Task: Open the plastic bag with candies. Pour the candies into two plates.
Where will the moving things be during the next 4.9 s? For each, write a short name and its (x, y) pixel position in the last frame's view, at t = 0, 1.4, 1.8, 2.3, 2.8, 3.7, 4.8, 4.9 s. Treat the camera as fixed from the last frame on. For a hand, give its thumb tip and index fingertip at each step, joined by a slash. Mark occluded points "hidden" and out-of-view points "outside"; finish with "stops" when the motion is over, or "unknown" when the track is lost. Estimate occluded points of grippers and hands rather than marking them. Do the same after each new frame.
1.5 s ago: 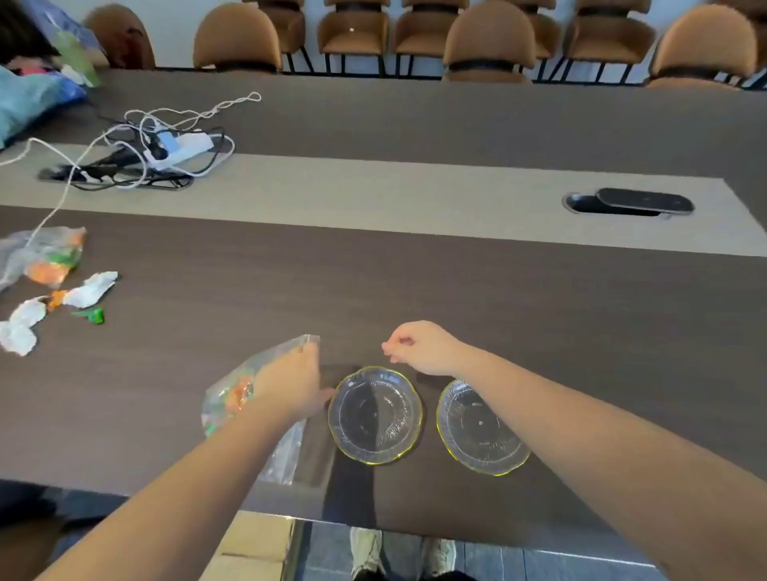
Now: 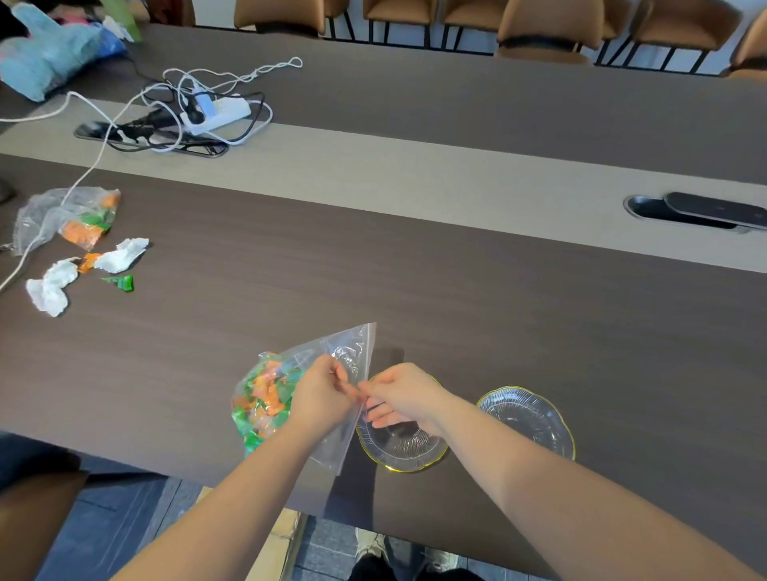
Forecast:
clear plastic zip bag: (300, 395) (312, 380) (312, 374) (309, 376) (311, 376) (395, 283) (436, 364) (441, 372)
left hand: (353, 392)/(345, 382) (362, 368)/(358, 372) (358, 359)/(354, 362) (356, 365)/(357, 368) (268, 313)/(267, 315) (338, 246)/(347, 247) (356, 358)/(361, 358) (361, 380)/(364, 376)
right hand: (359, 382)/(360, 399) (369, 369)/(366, 374) (369, 366)/(366, 369) (364, 358)/(365, 375) (397, 348)/(408, 353) (436, 322)/(410, 335) (510, 321)/(493, 327) (507, 330)/(506, 332)

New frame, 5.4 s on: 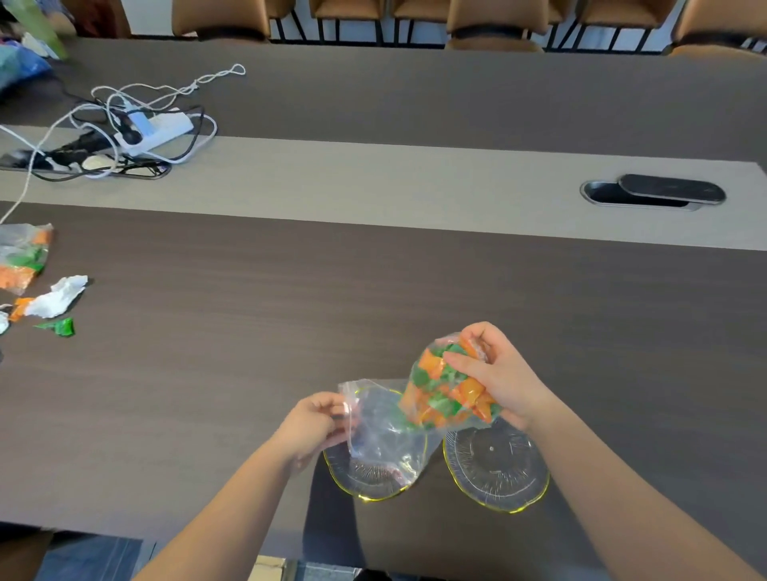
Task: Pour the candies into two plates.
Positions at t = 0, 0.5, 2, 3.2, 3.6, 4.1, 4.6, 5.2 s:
clear plastic zip bag: (417, 405) (398, 413) (421, 396) (547, 426) (535, 422) (550, 427) (548, 412) (577, 414)
left hand: (338, 431)/(354, 412) (343, 422)/(344, 416) (346, 389)/(347, 390) (459, 415)/(467, 419) (452, 412)/(460, 405) (593, 382)/(596, 352) (536, 379)/(530, 369) (542, 374)/(544, 359)
right hand: (443, 359)/(459, 348) (424, 355)/(428, 335) (472, 335)/(477, 315) (589, 388)/(594, 356) (574, 387)/(578, 344) (556, 404)/(559, 321) (619, 405)/(615, 379) (653, 414)/(647, 391)

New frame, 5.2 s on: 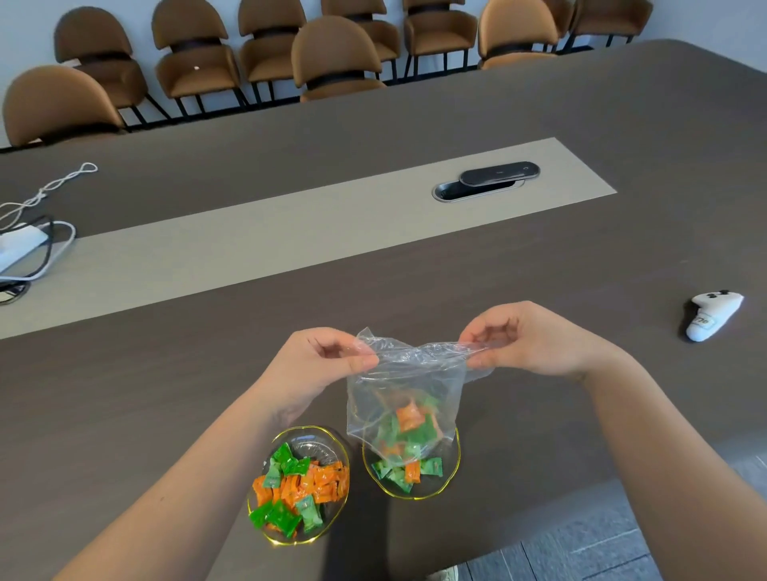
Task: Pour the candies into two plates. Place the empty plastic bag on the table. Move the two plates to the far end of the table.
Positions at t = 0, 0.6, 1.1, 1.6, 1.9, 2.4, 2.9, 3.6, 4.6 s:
clear plastic zip bag: (407, 389) (396, 368) (327, 337) (240, 373) (205, 429) (206, 497) (196, 504) (155, 475) (155, 475)
gold-rimmed glass plate: (300, 485) (300, 485) (300, 485) (300, 485) (300, 485) (300, 485) (300, 485) (300, 484) (252, 322)
gold-rimmed glass plate: (411, 447) (411, 447) (411, 447) (411, 447) (411, 447) (411, 447) (411, 447) (413, 445) (352, 298)
left hand: (377, 366)/(373, 353) (355, 365)/(345, 344) (216, 303)/(205, 302) (166, 428)/(164, 416) (109, 482)/(103, 486) (106, 530)/(103, 526) (105, 485)/(93, 479) (264, 455)/(278, 455) (226, 350)/(228, 341)
right hand: (470, 366)/(461, 350) (444, 335)/(438, 319) (378, 286)/(370, 263) (231, 334)/(227, 337) (207, 380)/(209, 379) (208, 426)/(215, 423) (253, 402)/(252, 407) (427, 400)/(420, 400) (393, 303)/(385, 294)

